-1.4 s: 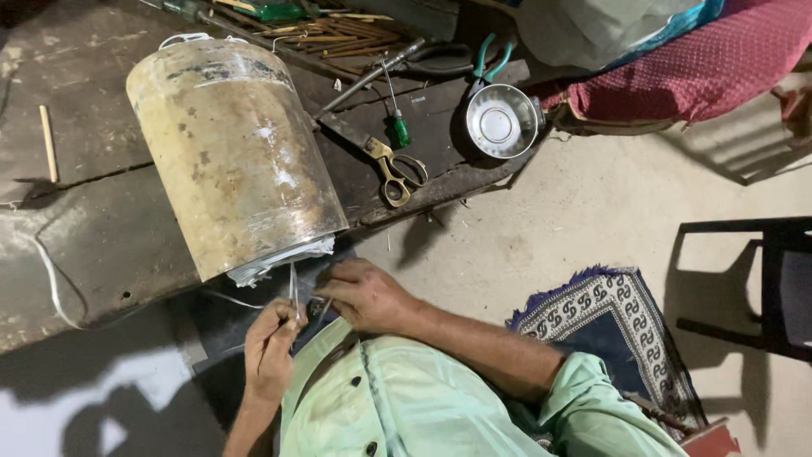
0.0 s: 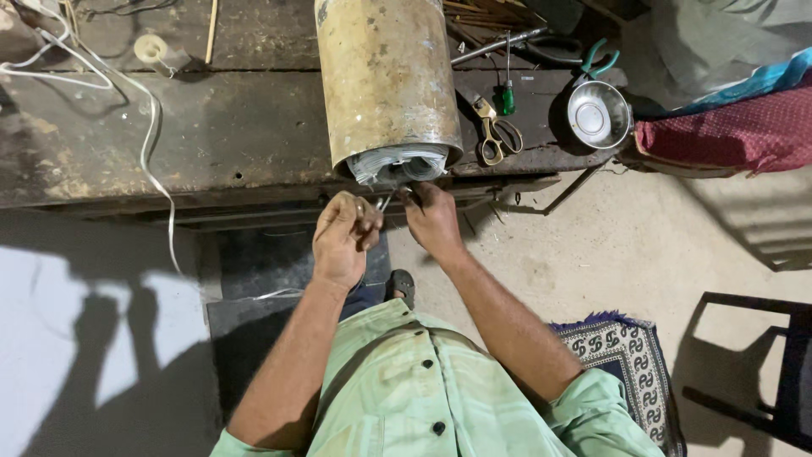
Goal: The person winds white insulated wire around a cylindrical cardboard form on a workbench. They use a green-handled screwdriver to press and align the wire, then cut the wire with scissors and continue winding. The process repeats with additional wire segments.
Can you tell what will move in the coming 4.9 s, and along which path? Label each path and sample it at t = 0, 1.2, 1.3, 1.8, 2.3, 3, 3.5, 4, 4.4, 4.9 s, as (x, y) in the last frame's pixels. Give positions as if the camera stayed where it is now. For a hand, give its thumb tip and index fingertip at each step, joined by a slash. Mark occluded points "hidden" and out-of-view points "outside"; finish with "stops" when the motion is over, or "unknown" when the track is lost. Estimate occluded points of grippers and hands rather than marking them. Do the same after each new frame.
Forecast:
long white binding strip: (171, 222) (183, 214) (183, 208) (180, 216) (195, 212) (232, 215) (248, 196) (235, 175) stops
left hand: (347, 196)/(355, 217) (393, 227)/(384, 223) (390, 218)/(383, 213) (376, 243)/(380, 235) (367, 255)/(375, 251) (390, 214)/(382, 213) (390, 240)/(400, 234) (374, 242)/(372, 232) (371, 233)/(392, 219) (347, 223)/(357, 222)
right hand: (403, 193)/(410, 192) (418, 200)/(411, 204) (415, 200)/(407, 203) (406, 223)/(401, 222) (395, 211)/(385, 210) (404, 248)/(398, 236) (404, 250)/(400, 217) (396, 225)/(400, 221) (402, 225)/(396, 211) (420, 226)/(424, 223)

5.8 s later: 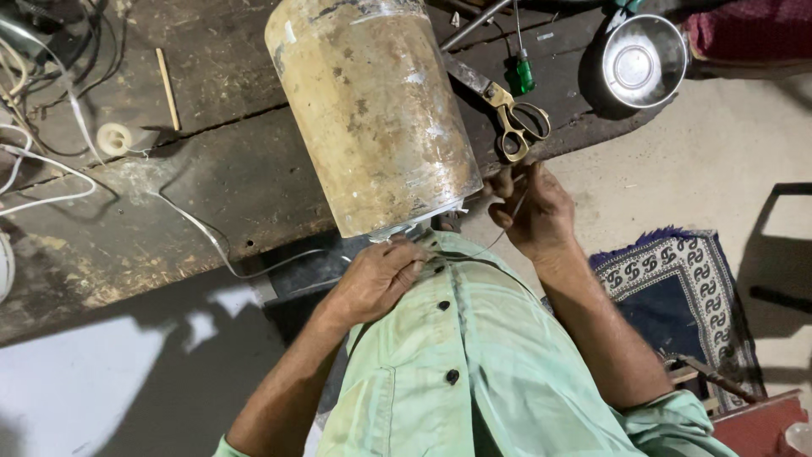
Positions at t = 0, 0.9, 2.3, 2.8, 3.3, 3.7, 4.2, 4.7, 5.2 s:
brass-handled scissors: (502, 104) (502, 104) (556, 124) (513, 193) (493, 181) (514, 206) (541, 87) (524, 100) (525, 102)
long white binding strip: (218, 249) (210, 253) (249, 244) (251, 265) (247, 262) (233, 244) stops
thin wire lacing needle: (515, 209) (506, 193) hidden hidden hidden hidden hidden hidden hidden
left hand: (419, 266)/(422, 258) (406, 256)/(406, 250) (420, 201)/(426, 202) (409, 212)/(411, 211) (413, 206)/(415, 195) (394, 232)/(394, 224) (441, 245)/(445, 242) (428, 259)/(433, 258) (398, 273)/(418, 284)
right hand: (544, 166)/(521, 170) (531, 185)/(521, 187) (565, 167)/(578, 162) (551, 219)/(548, 201) (520, 206)/(527, 184) (561, 225)/(564, 209) (552, 128)/(565, 121) (549, 117)/(546, 89) (487, 264)/(487, 261)

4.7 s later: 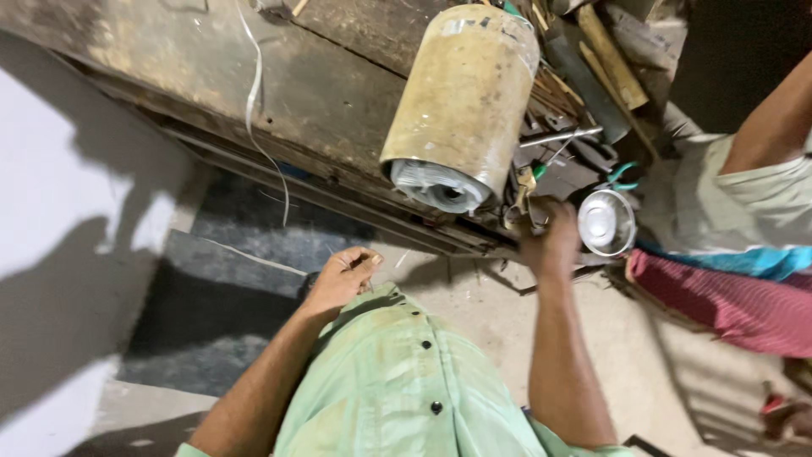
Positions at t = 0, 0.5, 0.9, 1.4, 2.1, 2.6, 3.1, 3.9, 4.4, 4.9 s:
thin wire lacing needle: hidden hidden (393, 275) (444, 264) (465, 266) (449, 242) (452, 237) (457, 230) (456, 248) (454, 264)
left hand: (377, 258)/(380, 263) (355, 239)/(361, 262) (385, 221)/(385, 248) (390, 252)/(395, 229) (438, 219)/(433, 203) (418, 232)/(419, 202) (431, 222)/(435, 216) (439, 225)/(442, 222) (418, 224)/(426, 205) (394, 235)/(401, 202)
right hand: (532, 212)/(541, 191) (439, 258)/(439, 259) (392, 290)/(391, 283) (450, 278)/(452, 277) (466, 276)/(462, 285) (446, 237)/(449, 234) (446, 229)/(443, 215) (453, 233)/(457, 222) (446, 228)/(451, 214) (434, 296)/(429, 292)

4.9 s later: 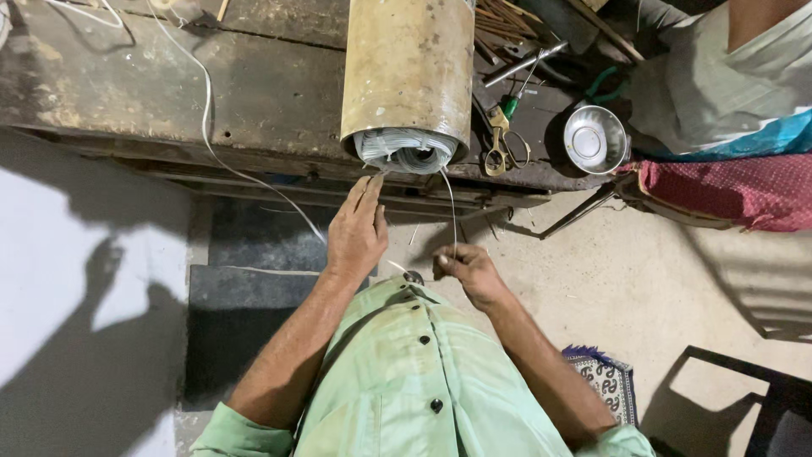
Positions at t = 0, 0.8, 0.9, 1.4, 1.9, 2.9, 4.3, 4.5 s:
long white binding strip: (206, 133) (264, 125) (264, 122) (281, 122) (288, 139) (282, 124) (290, 130) (289, 129)
thin wire lacing needle: (453, 222) (435, 287) (451, 286) (416, 295) (409, 254) (421, 253) (449, 214) (450, 198)
left hand: (381, 209)/(377, 174) (417, 256)/(427, 215) (416, 271)/(443, 237) (392, 296)/(396, 293) (410, 242)/(404, 238) (412, 254)/(420, 251) (415, 204)/(411, 172) (421, 203)/(419, 165)
right hand: (441, 259)/(436, 256) (451, 313)/(450, 314) (448, 306)/(444, 305) (424, 326)/(426, 252) (439, 289)/(438, 271) (412, 271)/(418, 261) (454, 227)/(451, 228) (453, 203)/(450, 211)

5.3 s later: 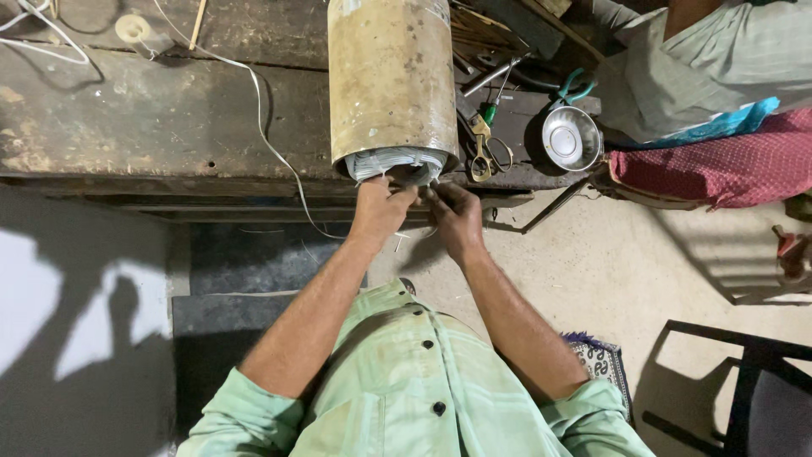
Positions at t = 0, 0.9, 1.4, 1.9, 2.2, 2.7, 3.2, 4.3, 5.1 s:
long white binding strip: (273, 151) (277, 152) (294, 145) (307, 136) (275, 149) (298, 160) (306, 158) (276, 151) (279, 142)
thin wire lacing needle: (434, 193) (426, 214) (428, 226) (409, 277) (413, 258) (427, 257) hidden (403, 250) (399, 269)
left hand: (421, 187)/(421, 180) (401, 219)/(412, 200) (400, 209)/(406, 192) (388, 223)/(390, 214) (397, 206)/(399, 201) (407, 200)/(411, 200) (410, 191)/(412, 209) (411, 190)/(415, 199) (413, 197)/(408, 214)
right hand: (428, 193)/(426, 191) (425, 218)/(427, 212) (423, 229)/(418, 212) (421, 268)/(411, 260) (427, 229)/(418, 224) (445, 198)/(440, 197) (424, 189)/(424, 200) (418, 205)/(422, 205) (418, 211)/(420, 206)

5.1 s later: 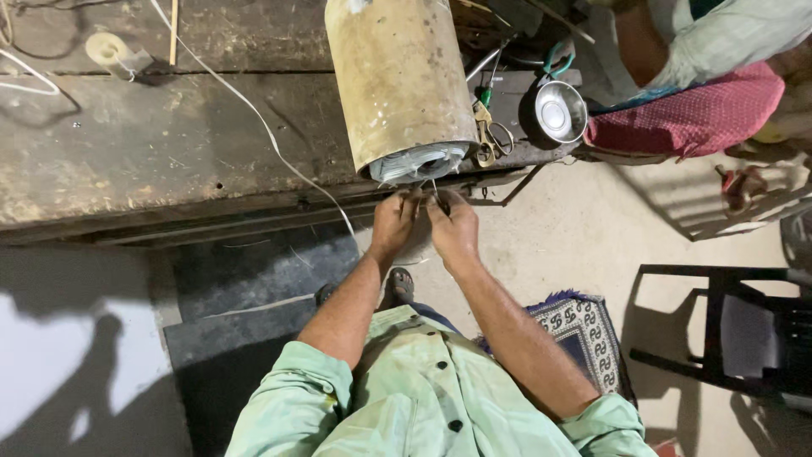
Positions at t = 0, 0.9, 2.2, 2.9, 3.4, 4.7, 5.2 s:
long white binding strip: (277, 150) (258, 172) (270, 183) (294, 171) (267, 182) (261, 179) (260, 177)
thin wire lacing needle: (419, 260) (430, 263) hidden (435, 213) (440, 221) hidden hidden
left hand: (420, 187)/(415, 205) (416, 233)/(408, 235) (433, 205)/(430, 203) (417, 202)/(414, 202) (420, 203)/(421, 204) (419, 225)/(420, 219) (419, 232)/(421, 225)
right hand: (429, 201)/(429, 195) (411, 202)/(403, 208) (435, 203)/(427, 206) (448, 225)/(447, 218) (449, 222)/(445, 212) (416, 192)/(417, 170) (418, 204)/(414, 208)

